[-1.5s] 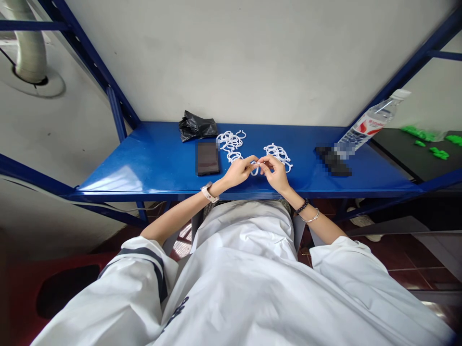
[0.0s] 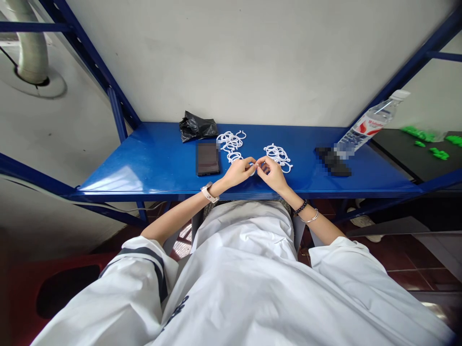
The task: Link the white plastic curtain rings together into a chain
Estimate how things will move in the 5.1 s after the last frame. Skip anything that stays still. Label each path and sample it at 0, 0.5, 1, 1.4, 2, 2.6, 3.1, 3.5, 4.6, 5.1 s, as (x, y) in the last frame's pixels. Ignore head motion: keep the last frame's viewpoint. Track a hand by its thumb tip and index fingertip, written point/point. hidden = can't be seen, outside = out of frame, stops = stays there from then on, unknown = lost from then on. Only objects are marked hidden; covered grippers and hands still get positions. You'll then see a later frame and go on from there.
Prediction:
white plastic curtain ring: (255, 167) (267, 160) (259, 165) stops
white plastic curtain ring: hidden hidden hidden hidden (235, 151) (242, 155) (253, 171) stops
left hand: (258, 165)/(256, 168) (239, 155)/(239, 155) (238, 165)/(240, 165) (240, 158)/(240, 160) (238, 143)/(235, 147) (245, 150)/(242, 155) (257, 163)/(254, 168) (258, 164)/(253, 172) (261, 168)/(254, 176) (258, 173)/(258, 170)
right hand: (256, 167)/(257, 167) (274, 160)/(271, 156) (261, 171)/(256, 173) (261, 170)/(256, 172) (260, 170)/(256, 172) (260, 171)/(257, 172) (257, 171)/(255, 172) (258, 169)/(256, 172) (259, 170)/(257, 174) (259, 172)/(256, 176)

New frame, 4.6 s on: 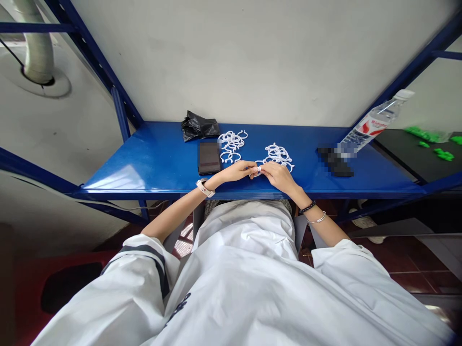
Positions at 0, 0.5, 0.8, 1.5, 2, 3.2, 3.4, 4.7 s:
left hand: (263, 168)/(256, 176) (259, 172)/(259, 169) (260, 175)/(257, 174) (258, 177)/(257, 170) (256, 180)/(254, 172) (259, 179)/(254, 177) (259, 179)/(254, 176) (256, 182)/(254, 175)

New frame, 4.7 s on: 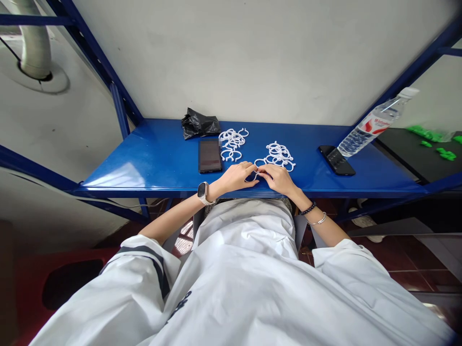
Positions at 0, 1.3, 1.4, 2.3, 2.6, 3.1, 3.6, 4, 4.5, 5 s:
white plastic curtain ring: (253, 176) hidden hidden (249, 166) (246, 167) (248, 169) (251, 165) (252, 170) (252, 166) (251, 166)
left hand: (257, 180)/(254, 174) (257, 170)/(258, 169) (257, 170)/(258, 170) (255, 163)/(256, 161) (253, 160)/(246, 163) (256, 165)/(247, 168) (258, 170)/(254, 165) (258, 167)/(259, 169) (256, 162)/(253, 168) (255, 161)/(251, 168)
right hand: (260, 172)/(257, 174) (317, 234)/(265, 202) unknown

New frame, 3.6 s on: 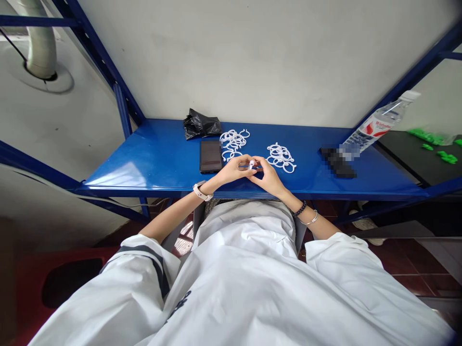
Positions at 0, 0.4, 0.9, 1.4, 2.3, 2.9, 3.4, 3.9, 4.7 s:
white plastic curtain ring: (251, 166) (252, 170) (253, 167) (252, 167) (254, 170) (253, 171) (251, 174) stops
left hand: (258, 171)/(255, 166) (259, 168)/(260, 170) (257, 163)/(254, 169) (255, 162)/(252, 169) (251, 167)/(248, 173) (251, 167)/(248, 173) (249, 171)/(246, 176) (252, 181)/(248, 177) (249, 178)/(247, 176)
right hand: (247, 174)/(248, 160) (252, 166)/(254, 167) (253, 167)/(253, 168) (254, 165)/(254, 169) (255, 164)/(256, 175) (253, 166)/(256, 176) (253, 170)/(253, 178) stops

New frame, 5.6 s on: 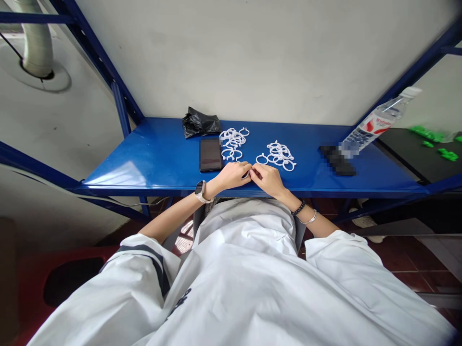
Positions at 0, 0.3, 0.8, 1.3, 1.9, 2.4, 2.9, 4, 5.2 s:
left hand: (249, 173)/(246, 176) (245, 176)/(245, 179) (250, 173)/(247, 175) (254, 170)/(248, 173) (255, 169)/(247, 174) (257, 171)/(247, 178) (253, 164)/(245, 172) (249, 170)/(246, 174) (253, 170)/(248, 172)
right hand: (251, 171)/(253, 176) (247, 176)/(250, 181) (251, 169)/(257, 177) (255, 161)/(264, 172) (257, 159)/(265, 171) (257, 161)/(265, 172) (258, 158)/(263, 167) (252, 169)/(257, 177) (255, 167)/(259, 175)

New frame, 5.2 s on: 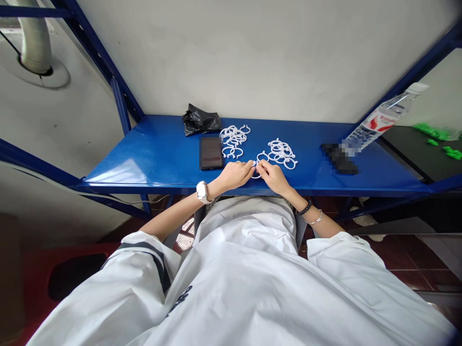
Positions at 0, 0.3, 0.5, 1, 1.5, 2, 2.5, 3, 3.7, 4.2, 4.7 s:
white plastic curtain ring: (255, 170) (255, 166) (255, 167) (255, 172) (254, 175) (253, 175) (253, 176) stops
left hand: (254, 168)/(248, 170) (250, 164)/(247, 167) (250, 165)/(247, 167) (251, 170)/(247, 173) (251, 171)/(247, 175) (250, 172)/(248, 176) (251, 174)/(246, 179) stops
right hand: (256, 165)/(259, 173) (257, 162)/(259, 168) (257, 162)/(258, 170) (255, 166)/(260, 177) (255, 169)/(257, 176) (256, 172)/(256, 176) stops

